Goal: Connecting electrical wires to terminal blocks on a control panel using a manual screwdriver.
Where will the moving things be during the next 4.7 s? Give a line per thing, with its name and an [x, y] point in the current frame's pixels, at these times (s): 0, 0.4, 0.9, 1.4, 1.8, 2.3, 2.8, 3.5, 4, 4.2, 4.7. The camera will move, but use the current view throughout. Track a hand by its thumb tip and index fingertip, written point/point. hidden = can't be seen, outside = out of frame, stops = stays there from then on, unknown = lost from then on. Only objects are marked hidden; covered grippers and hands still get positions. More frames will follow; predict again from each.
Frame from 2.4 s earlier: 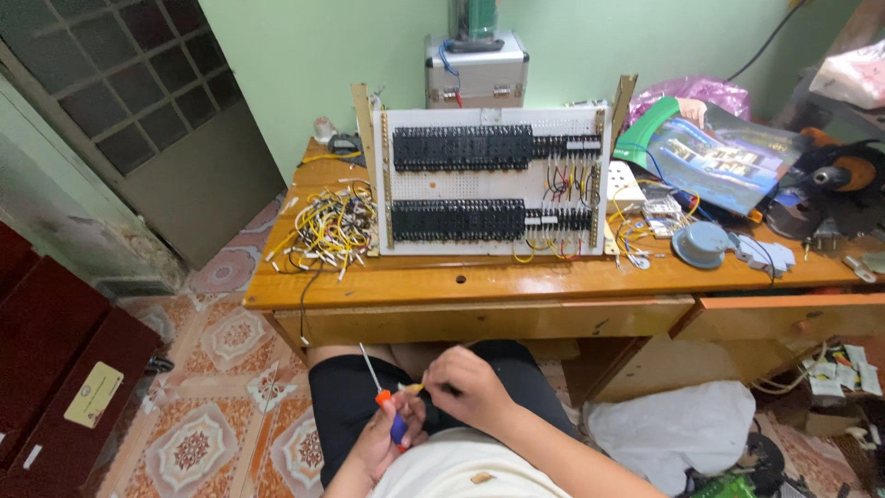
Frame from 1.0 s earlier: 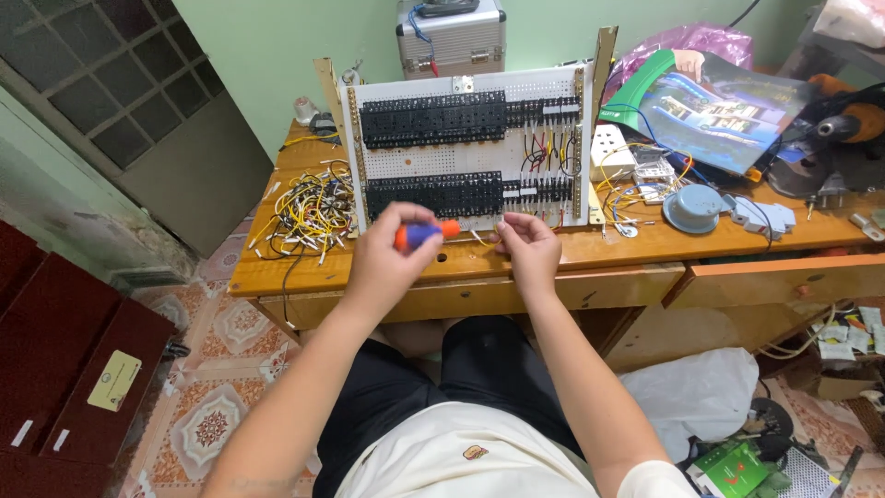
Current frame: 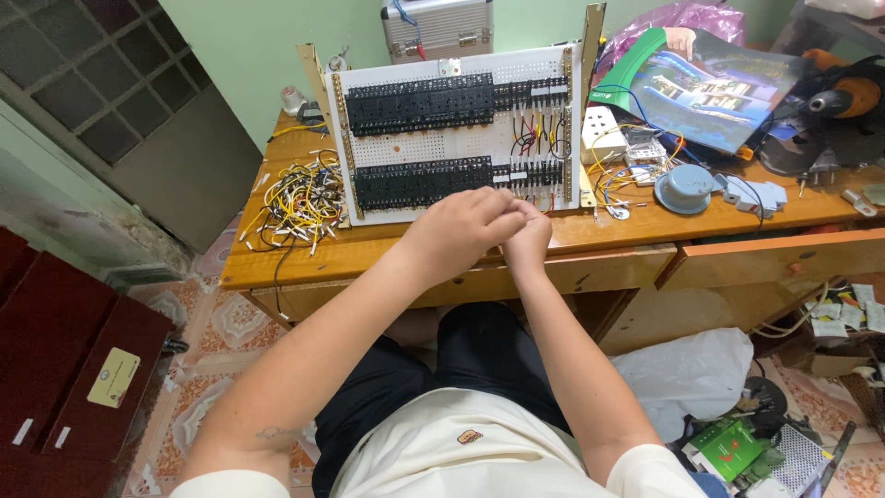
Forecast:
left hand: [501, 222]/[513, 221] [506, 207]/[518, 167] [512, 203]/[515, 173] [518, 202]/[517, 171] [511, 204]/[516, 152] [507, 198]/[506, 168] [502, 191]/[496, 175] [508, 190]/[503, 163] [504, 210]/[533, 161] [511, 200]/[524, 153] [520, 199]/[557, 159]
right hand: [493, 213]/[495, 205] [494, 209]/[492, 203] [506, 206]/[495, 211] [515, 201]/[499, 211] [503, 201]/[495, 203] [499, 203]/[504, 199] [500, 194]/[512, 193] [513, 185]/[513, 190] [496, 202]/[513, 189] [499, 200]/[514, 193] [490, 200]/[511, 188]

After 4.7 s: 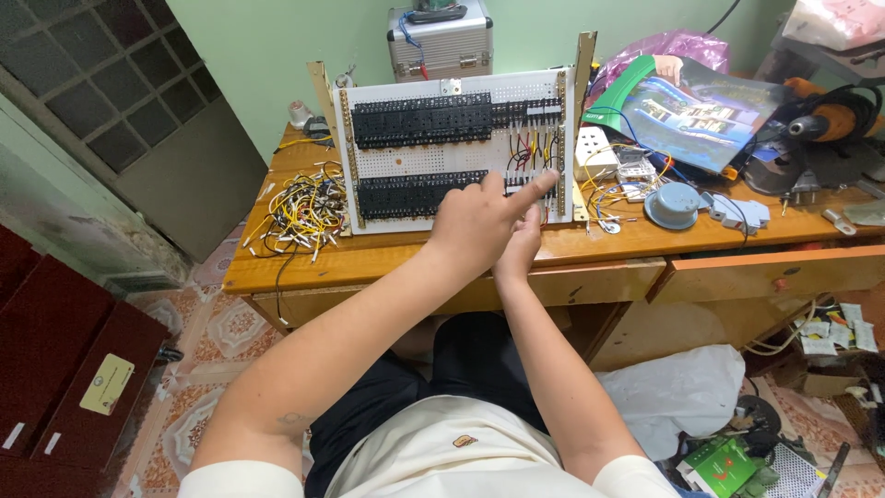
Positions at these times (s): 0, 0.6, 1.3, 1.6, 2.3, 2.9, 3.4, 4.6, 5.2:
screwdriver with orange and blue handle: hidden hidden hidden hidden hidden [479, 203] [454, 215] hidden [479, 216]
left hand: [517, 210]/[553, 173] [514, 202]/[552, 162] [514, 204]/[544, 172] [508, 200]/[534, 159] [505, 208]/[535, 187] [476, 214]/[491, 184] [452, 222]/[461, 196] [488, 228]/[491, 197] [482, 233]/[507, 185]
right hand: [489, 213]/[509, 202] [491, 216]/[510, 209] [488, 217]/[505, 205] [489, 217]/[504, 203] [484, 218]/[492, 204] [479, 242]/[481, 230] [469, 236]/[471, 234] [490, 226]/[487, 242] [479, 229]/[484, 235]

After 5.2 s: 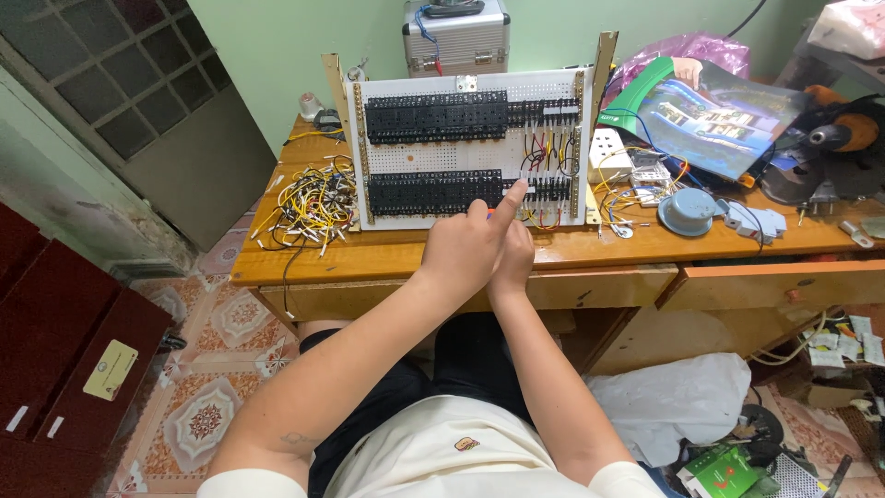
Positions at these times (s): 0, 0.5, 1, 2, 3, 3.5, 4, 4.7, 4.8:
left hand: [493, 232]/[521, 183] [511, 223]/[516, 185] [512, 217]/[495, 197] [503, 218]/[482, 209] [498, 219]/[485, 207] [502, 234]/[509, 210] [501, 224]/[494, 201] [516, 221]/[518, 173] [497, 212]/[518, 187]
right hand: [488, 228]/[493, 234] [497, 228]/[504, 225] [497, 224]/[502, 214] [494, 227]/[491, 236] [498, 218]/[498, 212] [491, 227]/[499, 222] [496, 220]/[502, 212] [487, 224]/[505, 208] [488, 224]/[506, 207]

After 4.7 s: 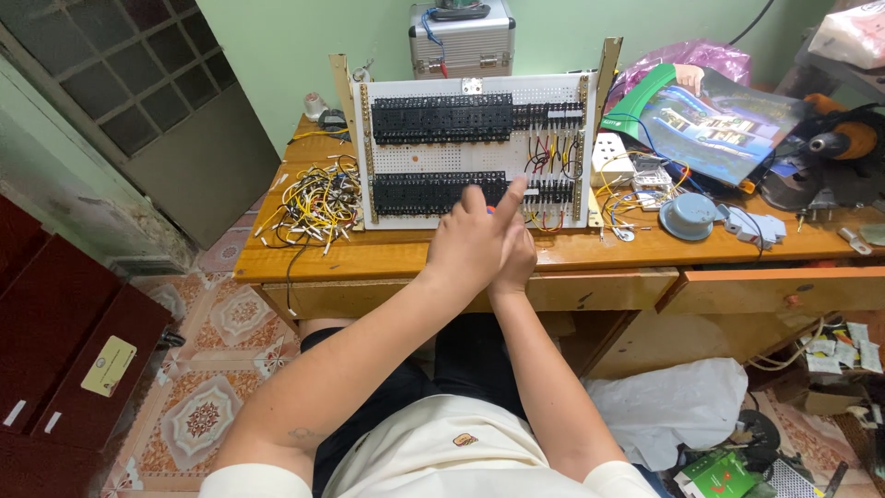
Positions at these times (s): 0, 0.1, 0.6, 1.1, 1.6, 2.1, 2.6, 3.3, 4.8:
screwdriver with orange and blue handle: [489, 210] hidden hidden hidden hidden [368, 333] [411, 393] [409, 394] [458, 214]
left hand: [518, 226]/[521, 178] [500, 216]/[520, 192] [513, 219]/[534, 201] [521, 224]/[538, 210] [525, 226]/[542, 227] [348, 328]/[355, 317] [389, 378]/[397, 374] [387, 380]/[394, 376] [470, 224]/[461, 192]
right hand: [489, 228]/[507, 212] [489, 227]/[508, 211] [523, 293]/[541, 278] [512, 264]/[527, 246] [497, 239]/[506, 221] [485, 240]/[487, 226] [339, 249]/[324, 244] [329, 211]/[327, 214] [486, 231]/[488, 231]

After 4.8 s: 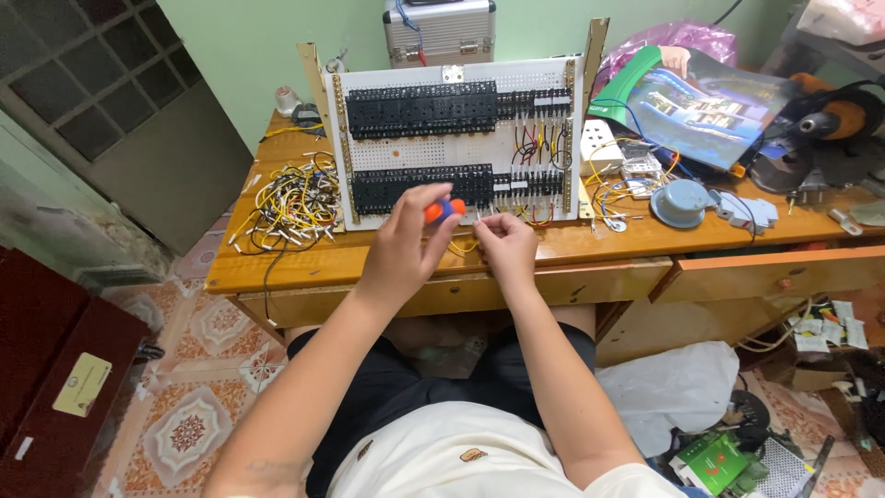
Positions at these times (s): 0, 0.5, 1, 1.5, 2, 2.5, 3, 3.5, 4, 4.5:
screwdriver with orange and blue handle: [444, 210] [466, 194] [476, 191] [476, 186] [477, 189] [487, 192] hidden hidden hidden hidden
left hand: [456, 220]/[445, 187] [477, 204]/[479, 171] [484, 201]/[490, 168] [481, 195]/[490, 162] [483, 198]/[490, 167] [487, 198]/[501, 169] [498, 206]/[489, 166] [494, 201]/[509, 144] [501, 209]/[505, 126] [498, 196]/[499, 130]

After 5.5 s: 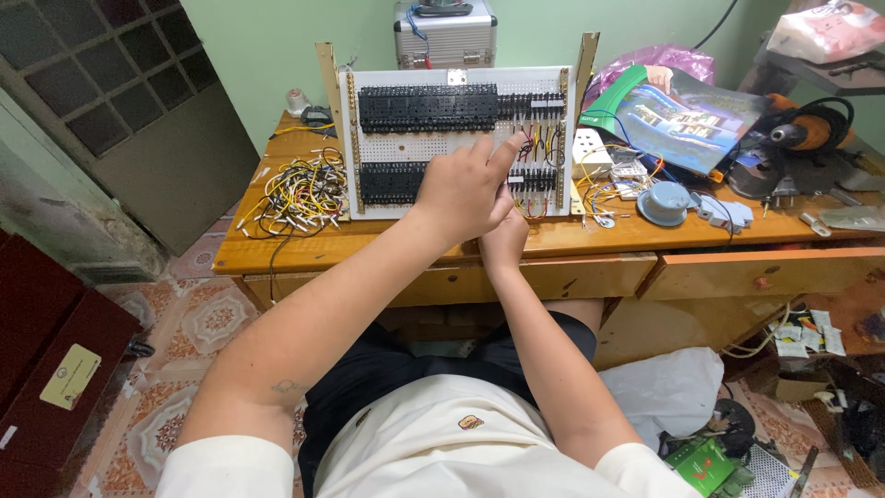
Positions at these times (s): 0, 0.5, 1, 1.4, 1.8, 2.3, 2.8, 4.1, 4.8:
screwdriver with orange and blue handle: hidden hidden hidden hidden hidden hidden hidden [367, 190] [416, 198]
left hand: [506, 190]/[522, 136] [493, 188]/[513, 163] [506, 193]/[520, 139] [505, 191]/[519, 149] [521, 187]/[527, 142] [518, 186]/[519, 150] [496, 192]/[531, 167] [346, 188]/[338, 184] [422, 195]/[410, 185]
right hand: [476, 202]/[476, 206] [484, 210]/[483, 214] [481, 211]/[496, 198] [485, 207]/[489, 218] [484, 207]/[489, 217] [484, 209]/[489, 216] [484, 208]/[489, 215] [448, 226]/[460, 218] [467, 218]/[470, 212]

